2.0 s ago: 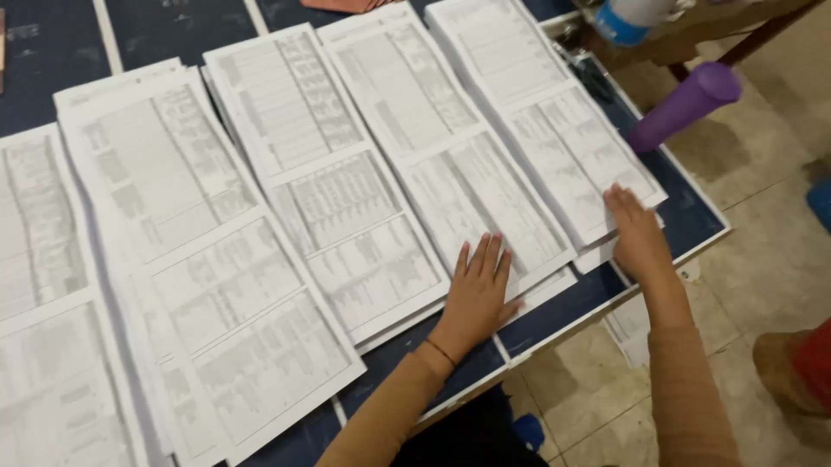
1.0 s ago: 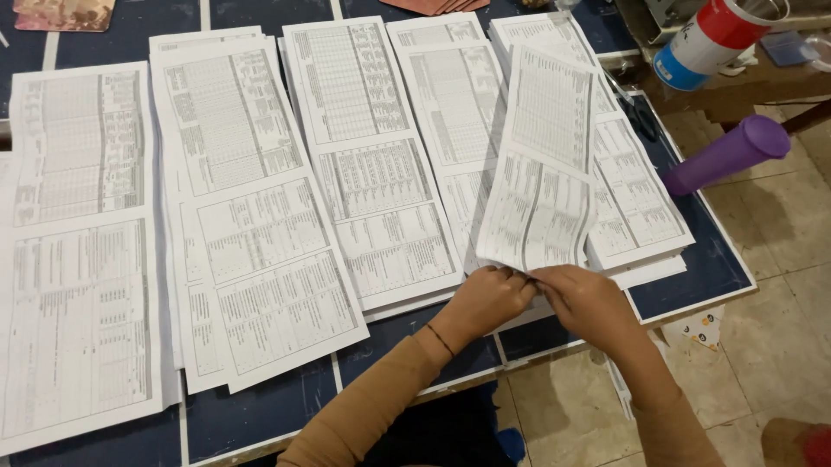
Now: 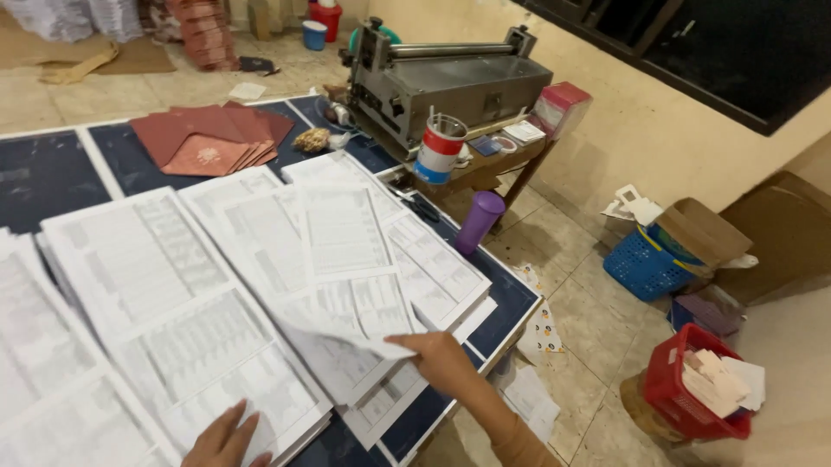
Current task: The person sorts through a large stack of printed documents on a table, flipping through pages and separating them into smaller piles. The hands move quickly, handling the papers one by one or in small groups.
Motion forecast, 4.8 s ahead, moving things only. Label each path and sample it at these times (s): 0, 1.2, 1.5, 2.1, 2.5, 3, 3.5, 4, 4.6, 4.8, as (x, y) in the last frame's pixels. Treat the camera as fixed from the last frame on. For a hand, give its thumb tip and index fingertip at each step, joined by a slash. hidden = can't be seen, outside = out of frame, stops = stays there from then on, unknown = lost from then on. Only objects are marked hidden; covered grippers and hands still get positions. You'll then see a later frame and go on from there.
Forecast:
first set of printed sheets: (344, 275) (260, 315) (245, 341) (191, 340) (112, 405) (101, 423) (86, 397) (120, 379) outside outside
left hand: (267, 450)/(255, 412) outside outside outside outside outside outside outside outside outside
right hand: (416, 357)/(386, 339) (340, 414)/(303, 405) (322, 444)/(286, 436) (257, 364)/(235, 354) outside outside (193, 441)/(229, 421) (206, 421)/(233, 394) outside outside

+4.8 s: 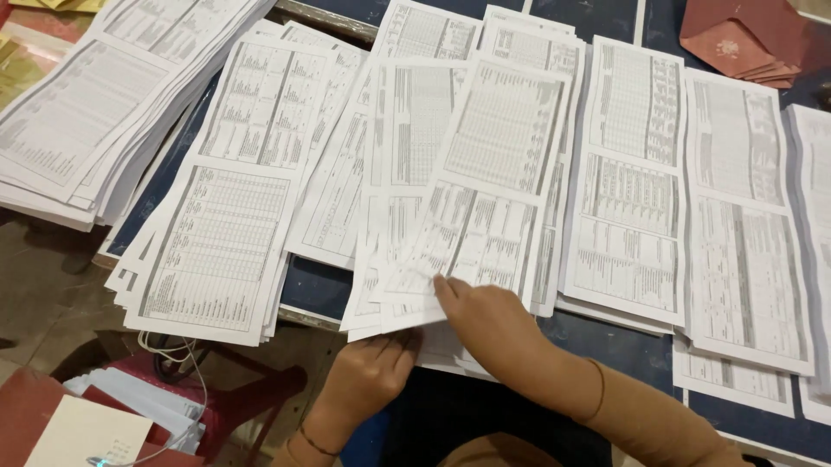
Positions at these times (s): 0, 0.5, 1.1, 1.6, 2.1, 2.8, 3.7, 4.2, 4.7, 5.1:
first set of printed sheets: (461, 201) (474, 222) (577, 296) (586, 271) (634, 252) (669, 204) (647, 190) (637, 215) (587, 268) (610, 260)
left hand: (409, 337)/(409, 341) (538, 421)/(536, 421) (399, 192)/(417, 177) (439, 148)/(436, 177) (471, 142)/(449, 150) (417, 85)/(472, 119) (462, 181)/(443, 204) (476, 230)/(460, 220) (456, 203)/(442, 212) (461, 199)/(431, 214)
right hand: (486, 314)/(442, 274) (514, 341)/(490, 314) (740, 360)/(781, 302) (799, 326)/(752, 334) (810, 318)/outside outside (758, 315)/(786, 303) (728, 321)/(756, 310) (740, 299)/(751, 308) (763, 305)/(765, 305)

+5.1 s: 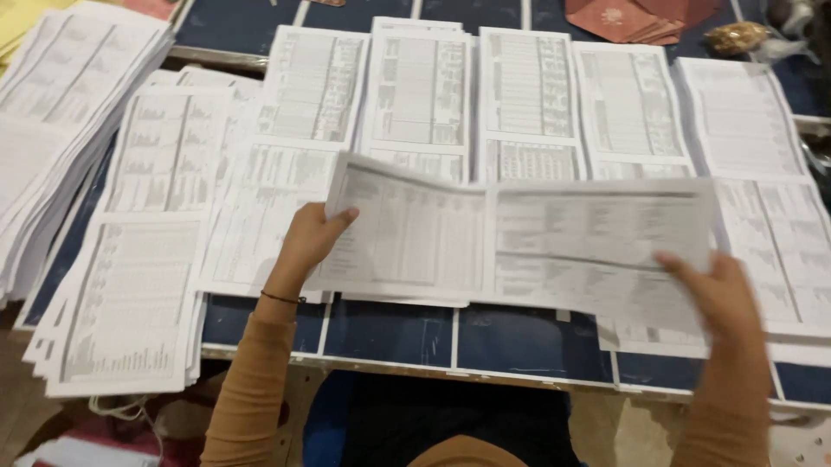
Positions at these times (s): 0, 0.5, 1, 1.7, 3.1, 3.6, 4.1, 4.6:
first set of printed sheets: (500, 240) (475, 198) (393, 244) (98, 224) (147, 199) (242, 190) stops
second set of printed sheets: hidden hidden hidden (743, 165) (743, 165) (743, 165) (799, 203) (787, 200)
left hand: (355, 208)/(324, 229) (330, 244)/(325, 275) (228, 275)/(238, 287) (79, 340)/(80, 343) (82, 361)/(83, 350) (469, 264)/(451, 222) (668, 337)/(681, 278) (647, 318)/(662, 295)
right hand: (657, 255)/(666, 254) (617, 266)/(660, 285) (585, 222)/(601, 245) (521, 264)/(517, 264) (571, 291)/(562, 298) (786, 335)/(794, 285) outside (768, 298)/(754, 286)

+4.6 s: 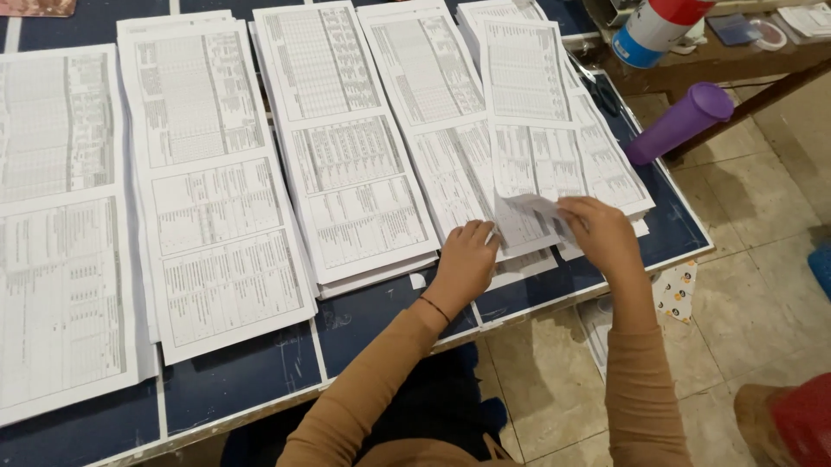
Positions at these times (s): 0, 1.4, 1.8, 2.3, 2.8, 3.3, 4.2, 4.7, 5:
second set of printed sheets: (532, 130) (500, 137) (468, 155) (434, 140) (421, 131) (383, 141) (390, 141) stops
left hand: (492, 262)/(497, 238) (492, 258)/(499, 253) (488, 266)/(493, 242) (386, 271)/(388, 241) (365, 257)/(372, 248) (369, 272)/(372, 266) (380, 283)/(375, 245) (395, 297)/(391, 244) (395, 296)/(398, 250)
right hand: (568, 213)/(557, 206) (520, 235)/(513, 231) (527, 256)/(523, 243) (478, 180)/(476, 175) (460, 172)/(463, 165) (420, 239)/(402, 229) (428, 249)/(412, 238) (425, 255)/(414, 245) (419, 266)/(410, 250)

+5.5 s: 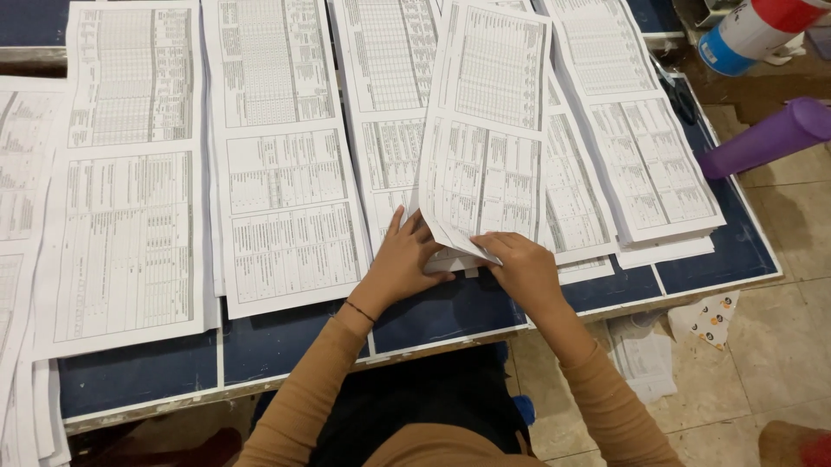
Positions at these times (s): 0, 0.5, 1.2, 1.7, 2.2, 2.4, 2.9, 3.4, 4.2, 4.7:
second set of printed sheets: (487, 130) (488, 131) (489, 130) (478, 126) (477, 129) (479, 129) (480, 124) (476, 124) (456, 134) (439, 121)
left hand: (454, 281)/(452, 241) (450, 272)/(461, 239) (447, 254)/(450, 243) (444, 240)/(442, 234) (440, 236)/(438, 233) (442, 234)/(440, 228) (455, 241)/(441, 230) (428, 254)/(430, 255) (432, 254)/(443, 253) (331, 338)/(320, 266)
right hand: (484, 259)/(474, 241) (484, 255)/(476, 238) (484, 253)/(478, 238) (484, 234)/(466, 222) (487, 231)/(455, 222) (467, 241)/(453, 243) (470, 241)/(468, 245) (479, 230)/(474, 227) (460, 275)/(436, 242) (472, 194)/(472, 200)

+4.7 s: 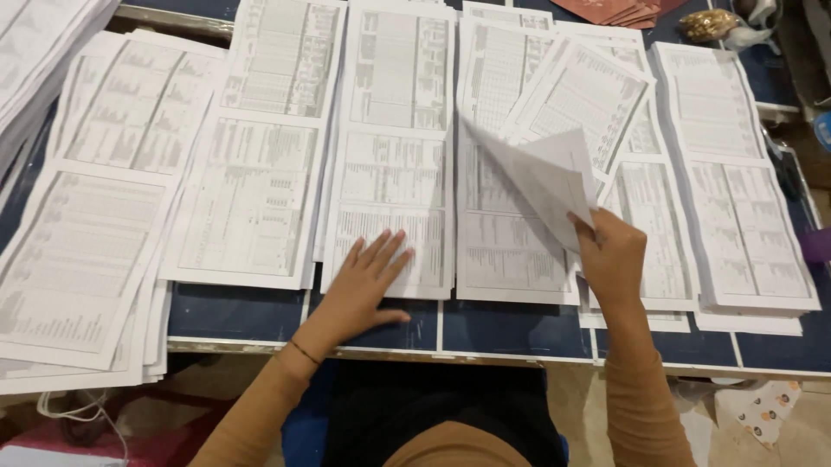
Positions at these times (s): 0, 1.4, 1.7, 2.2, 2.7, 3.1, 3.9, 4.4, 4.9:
second set of printed sheets: (558, 143) (446, 154) (447, 153) (457, 140) (407, 134) (430, 139) (424, 138) (344, 176) (317, 240)
left hand: (408, 322)/(415, 252) (268, 290)/(256, 235) (240, 286)/(247, 264) (238, 282)/(245, 250) (225, 289)/(228, 263) (220, 271)/(223, 262) (223, 264)/(223, 258) (336, 346)/(341, 347) (382, 373)/(372, 381)
right hand: (575, 217)/(572, 222) (447, 228)/(436, 226) (466, 208)/(468, 202) (487, 203)/(493, 205) (403, 158)/(408, 158) (448, 183)/(454, 174) (470, 174)/(472, 175) (373, 285)/(311, 279) (396, 374)/(366, 323)

